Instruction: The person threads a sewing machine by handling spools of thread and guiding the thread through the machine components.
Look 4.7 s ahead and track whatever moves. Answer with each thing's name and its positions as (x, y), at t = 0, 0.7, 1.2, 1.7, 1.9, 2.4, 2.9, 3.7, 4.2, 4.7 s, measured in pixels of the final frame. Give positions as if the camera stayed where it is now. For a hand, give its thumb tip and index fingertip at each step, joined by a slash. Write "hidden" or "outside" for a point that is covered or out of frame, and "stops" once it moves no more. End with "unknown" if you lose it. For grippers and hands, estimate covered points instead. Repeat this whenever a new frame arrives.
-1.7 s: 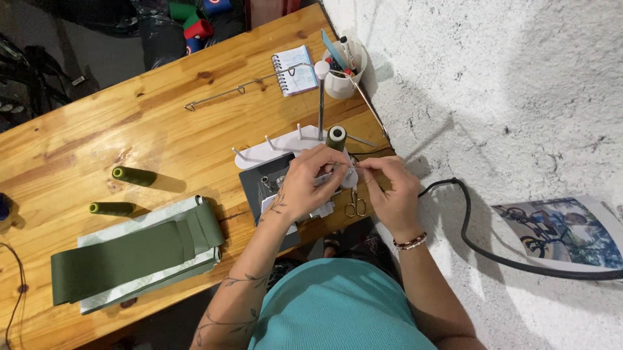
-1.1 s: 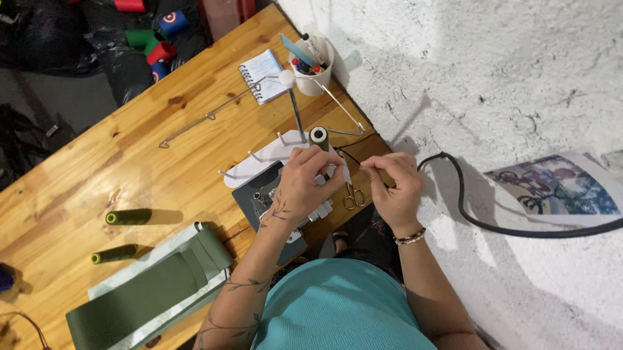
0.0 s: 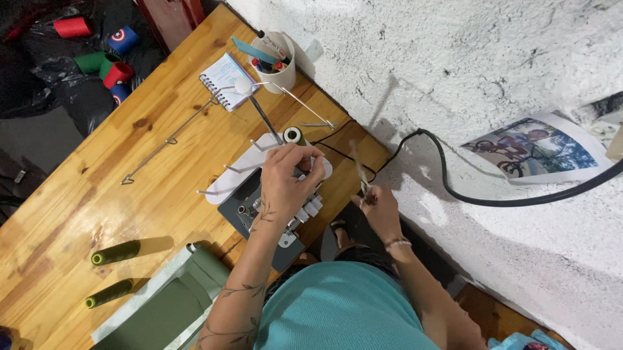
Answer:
metal scissors: (362, 178) (334, 194) (331, 189) (352, 167) (350, 177) (338, 175) stops
left hand: (319, 157)/(322, 159) (318, 156)/(320, 156) (314, 152)/(317, 152) (313, 153)/(315, 151) (316, 156)/(319, 152) (284, 172)/(287, 166) (248, 175)/(249, 168) (280, 135)/(280, 125) (297, 139)/(286, 127) (299, 145)/(281, 129)
right hand: (355, 197)/(369, 205) (324, 218)/(332, 213) (316, 213)/(337, 212) (344, 186)/(357, 196) (350, 197)/(366, 202) (341, 184)/(342, 181) (290, 135)/(284, 117) (321, 150)/(316, 151) (330, 144)/(325, 143) (328, 141)/(323, 140)

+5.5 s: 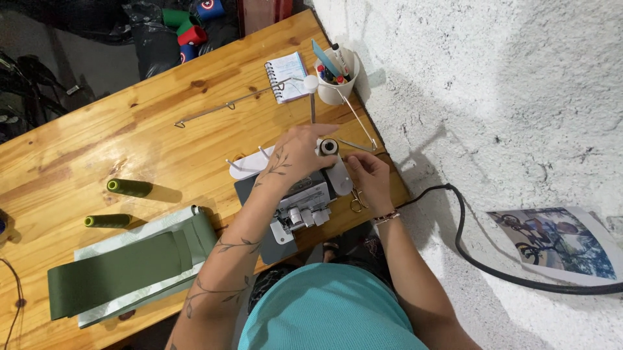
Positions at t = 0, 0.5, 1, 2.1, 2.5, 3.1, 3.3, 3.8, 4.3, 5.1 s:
left hand: (336, 155)/(337, 129) (334, 160)/(330, 135) (335, 163)/(333, 139) (330, 159)/(334, 136) (331, 159)/(336, 135) (251, 171)/(259, 153) (201, 186)/(197, 176) (139, 202)/(125, 197) (144, 210)/(136, 207) (148, 184)/(120, 178)
right hand: (347, 157)/(345, 155) (343, 155)/(341, 153) (344, 151)/(342, 149) (336, 153)/(337, 150) (337, 153)/(339, 151) (359, 190)/(345, 210) (290, 229)/(294, 242) (192, 273)/(218, 278) (155, 263)/(182, 275) (143, 268)/(175, 278)

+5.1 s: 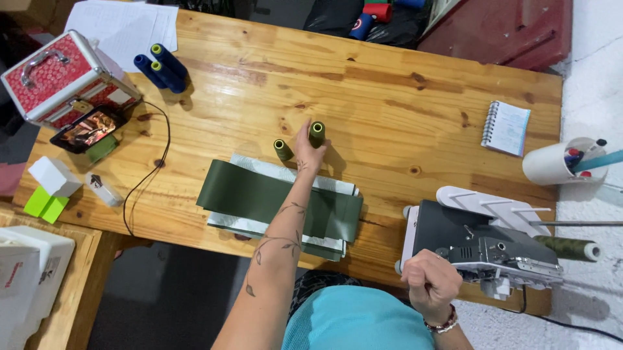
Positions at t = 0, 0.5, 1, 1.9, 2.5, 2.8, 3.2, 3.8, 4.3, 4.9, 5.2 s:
green thread cone with yellow core: (316, 134) (374, 168) (403, 191) (590, 211) (567, 208) stops
left hand: (328, 140)/(309, 118) (378, 176)/(375, 148) (399, 206)/(406, 170) (583, 234)/(617, 205) (548, 220)/(587, 202) outside outside (607, 266)/(607, 262) (610, 254)/(610, 259) (613, 234)/(614, 240) (612, 230)/(610, 237)
right hand: (413, 268)/(404, 283) (390, 203)/(401, 197) (411, 203)/(412, 206) outside outside outside outside outside outside outside outside

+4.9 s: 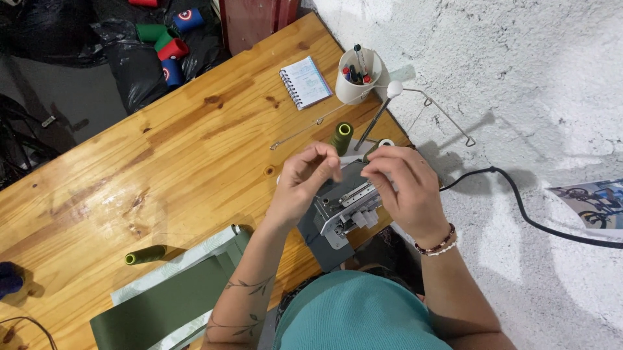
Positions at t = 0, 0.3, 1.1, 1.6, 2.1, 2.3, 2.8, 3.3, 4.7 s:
left hand: (337, 160)/(343, 162) (334, 158)/(341, 160) (342, 96)/(347, 97) (354, 87)/(358, 88) (351, 79)/(356, 82) (354, 82)/(359, 85) (353, 84)/(358, 87) (361, 91)/(363, 91) (316, 146)/(325, 141)
right hand: (366, 167)/(365, 168) (371, 169)/(371, 170) (367, 118)/(372, 113) (379, 147)/(382, 148) (377, 148)/(381, 150) (377, 149)/(381, 150) (378, 147)/(380, 149) (368, 111)/(375, 101) (404, 147)/(403, 146)

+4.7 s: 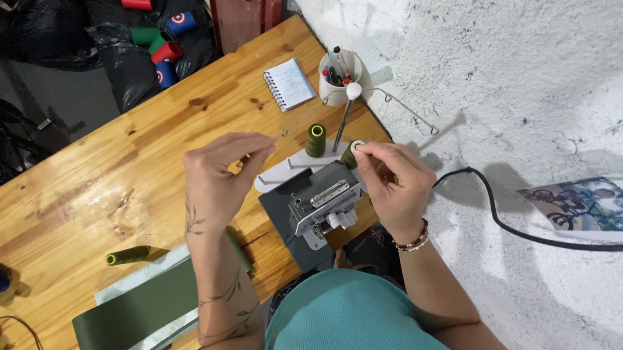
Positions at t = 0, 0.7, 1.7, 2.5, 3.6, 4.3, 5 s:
left hand: (271, 147)/(278, 141) (349, 154)/(365, 148) (344, 166)/(357, 171) (339, 164)/(351, 166) (356, 183)/(363, 187) (359, 191)/(368, 198) (336, 164)/(343, 183)
right hand: (361, 148)/(358, 147) (359, 161)/(361, 155) (351, 188)/(376, 207) (357, 189)/(368, 181) (367, 169)/(364, 175) (365, 186)/(360, 167) (396, 157)/(388, 168)

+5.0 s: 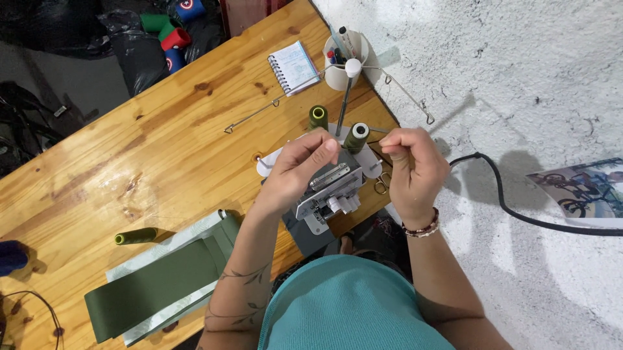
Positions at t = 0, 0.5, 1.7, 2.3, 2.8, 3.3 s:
left hand: (330, 142)/(337, 162) (322, 140)/(328, 169) (319, 147)/(325, 169) (350, 160)/(359, 171) (363, 182)/(365, 183) (360, 177)/(361, 181)
right hand: (392, 135)/(384, 146) (396, 143)/(389, 154) (415, 152)/(408, 151) (364, 178)/(357, 186) (372, 158)/(366, 165) (370, 150)/(363, 157)

